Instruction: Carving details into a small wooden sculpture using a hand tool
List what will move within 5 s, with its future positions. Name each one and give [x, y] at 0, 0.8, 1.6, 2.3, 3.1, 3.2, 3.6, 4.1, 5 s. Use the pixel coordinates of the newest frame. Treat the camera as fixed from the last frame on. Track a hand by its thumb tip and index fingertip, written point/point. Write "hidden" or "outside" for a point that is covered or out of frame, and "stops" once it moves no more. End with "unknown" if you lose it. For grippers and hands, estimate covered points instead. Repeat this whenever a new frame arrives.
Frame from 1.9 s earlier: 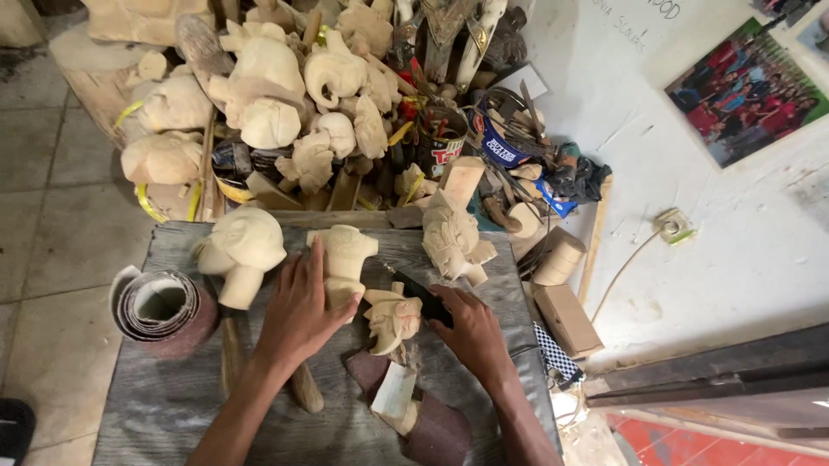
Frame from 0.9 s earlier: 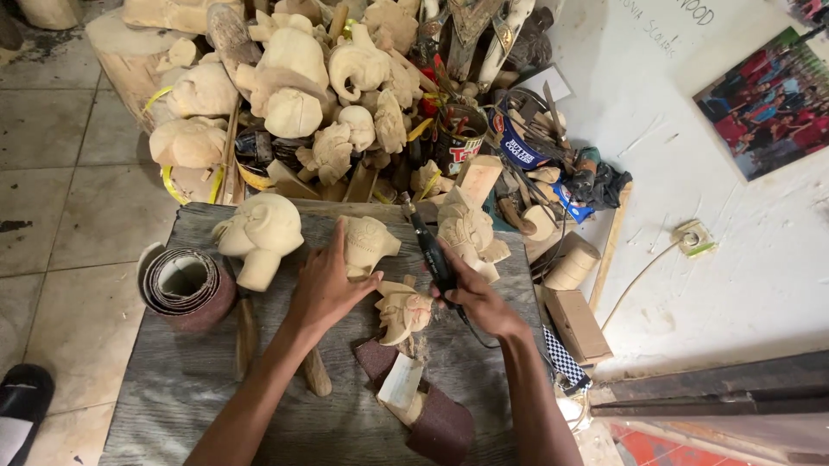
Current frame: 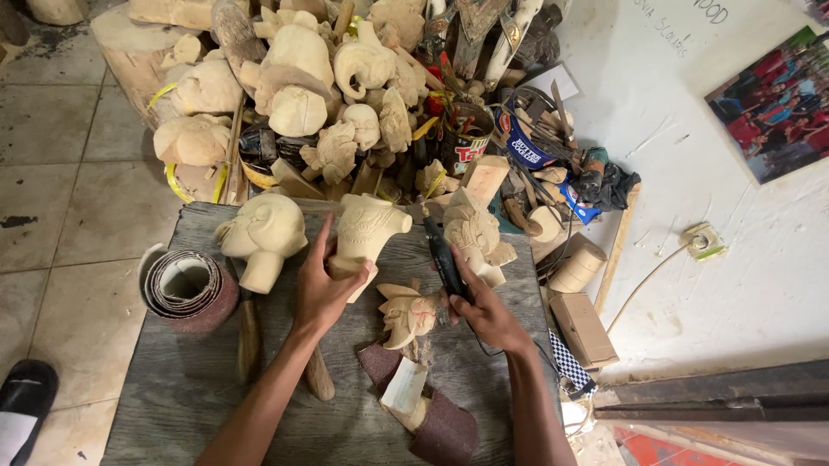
black rotary carving tool: [444, 261] [446, 260] [441, 265] [436, 272] [422, 281] stops
left hand: [371, 269]/[329, 216] [350, 260]/[345, 230] [377, 284]/[341, 229] [378, 281]/[345, 224] [380, 280]/[355, 229] stops
right hand: [457, 302]/[453, 248] [452, 289]/[450, 246] [440, 289]/[440, 254] [440, 287]/[434, 259] [432, 293]/[421, 266] stops

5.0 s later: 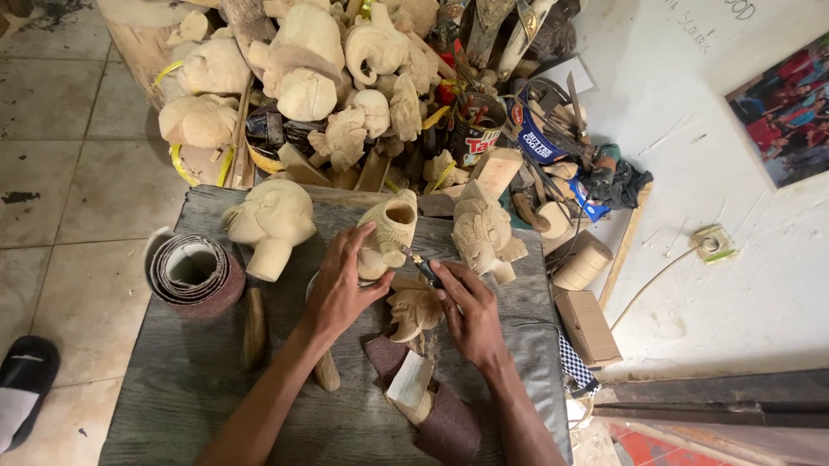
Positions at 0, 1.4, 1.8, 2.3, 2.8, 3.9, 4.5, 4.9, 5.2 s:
black rotary carving tool: [430, 273] [455, 237] [457, 257] [457, 255] [454, 254] [452, 256] [448, 255] stops
right hand: [442, 289]/[433, 260] [460, 252]/[443, 220] [456, 270]/[437, 247] [452, 264]/[434, 243] [450, 266]/[435, 244] [455, 263]/[436, 242] [450, 267]/[435, 247] [447, 272]/[436, 254] [443, 273]/[433, 255]

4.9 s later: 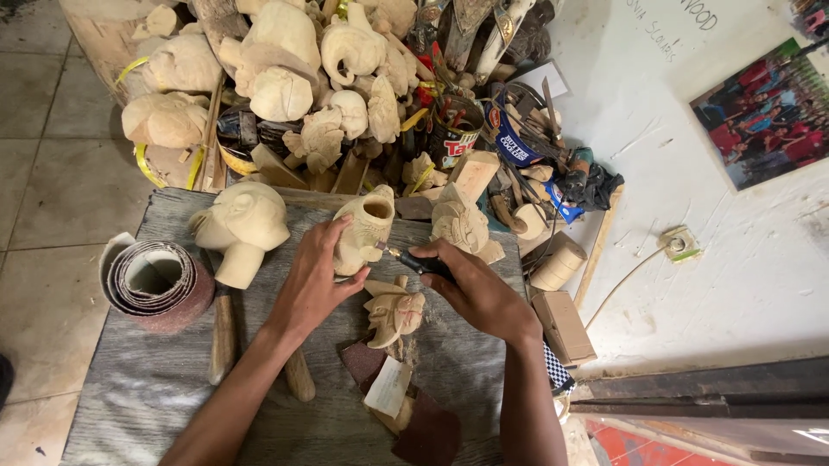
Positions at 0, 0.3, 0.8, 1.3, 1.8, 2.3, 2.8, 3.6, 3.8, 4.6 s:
carved wooden torso: [363, 230] [363, 230] [363, 229] [362, 230] [370, 233] [376, 237] stops
left hand: [365, 271]/[348, 215] [362, 271]/[346, 215] [362, 272]/[345, 218] [361, 272]/[345, 217] [364, 274]/[356, 222] [363, 274]/[362, 227] stops
right hand: [425, 277]/[413, 258] [421, 278]/[410, 259] [421, 280]/[414, 260] [419, 278]/[413, 259] [433, 269]/[416, 251] [438, 267]/[416, 248] [438, 267]/[416, 250] [440, 268]/[415, 251] stops

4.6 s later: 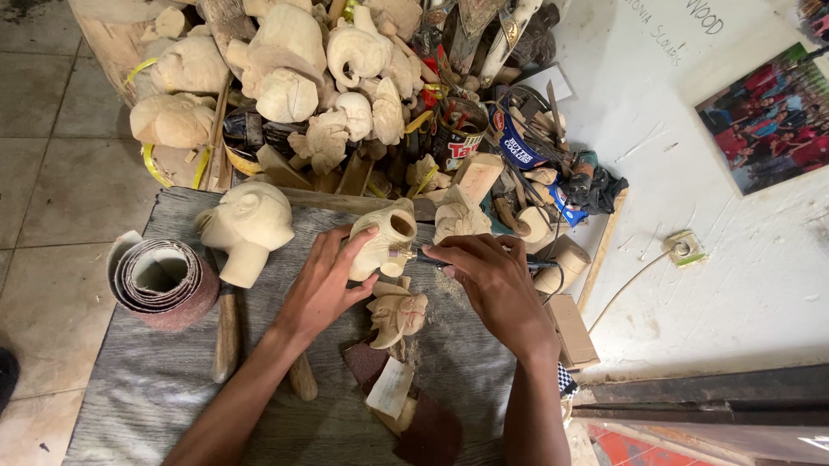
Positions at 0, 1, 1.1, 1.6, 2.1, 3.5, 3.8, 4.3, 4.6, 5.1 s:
carved wooden torso: [383, 241] [385, 242] [385, 242] [383, 239] [387, 242] [369, 235] stops
black rotary carving tool: [439, 259] [437, 260] [441, 259] [442, 259] [440, 259] [427, 267] stops
left hand: [367, 274]/[372, 228] [369, 275]/[375, 230] [369, 275]/[375, 230] [368, 274]/[373, 227] [368, 277]/[377, 231] [364, 274]/[353, 226] stops
right hand: [448, 267]/[421, 250] [449, 269]/[424, 255] [452, 266]/[425, 250] [450, 268]/[425, 254] [450, 270]/[425, 254] [432, 281]/[416, 266] [431, 278]/[418, 263] [428, 281]/[420, 264] stops

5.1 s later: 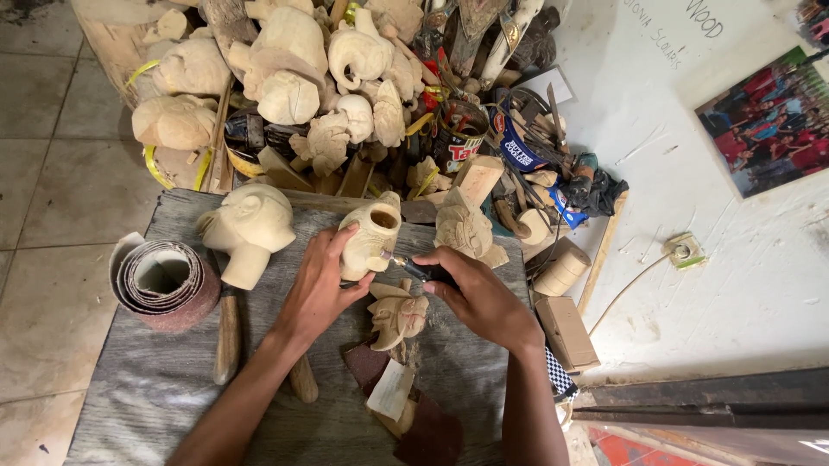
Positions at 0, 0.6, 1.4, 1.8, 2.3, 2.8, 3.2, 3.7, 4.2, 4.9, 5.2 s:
left hand: [367, 275]/[352, 225] [365, 275]/[355, 227] [364, 274]/[355, 227] [364, 274]/[354, 227] [366, 273]/[345, 214] [383, 277]/[343, 214] stops

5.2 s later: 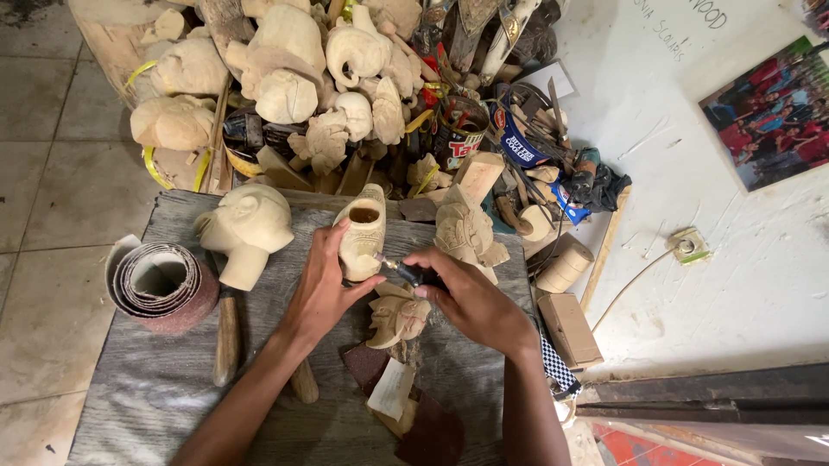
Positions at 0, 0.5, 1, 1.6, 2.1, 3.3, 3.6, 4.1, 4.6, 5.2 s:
black rotary carving tool: [417, 274] [421, 266] [425, 269] [425, 271] [422, 268] [428, 269] [433, 267] [430, 265] [418, 265] [410, 267]
left hand: [380, 278]/[344, 218] [381, 281]/[355, 221] [381, 283]/[356, 223] [378, 279]/[348, 221] [381, 277]/[345, 219] [369, 277]/[344, 224] [372, 285]/[351, 239] [373, 273]/[343, 247] [366, 279]/[334, 256] [362, 276]/[340, 248]
right hand: [418, 289]/[405, 264] [428, 278]/[407, 258] [434, 280]/[415, 266] [433, 282]/[414, 267] [429, 280]/[412, 265] [433, 280]/[418, 253] [438, 279]/[421, 254] [434, 280]/[417, 254] [420, 282]/[404, 265] [408, 276]/[391, 265]

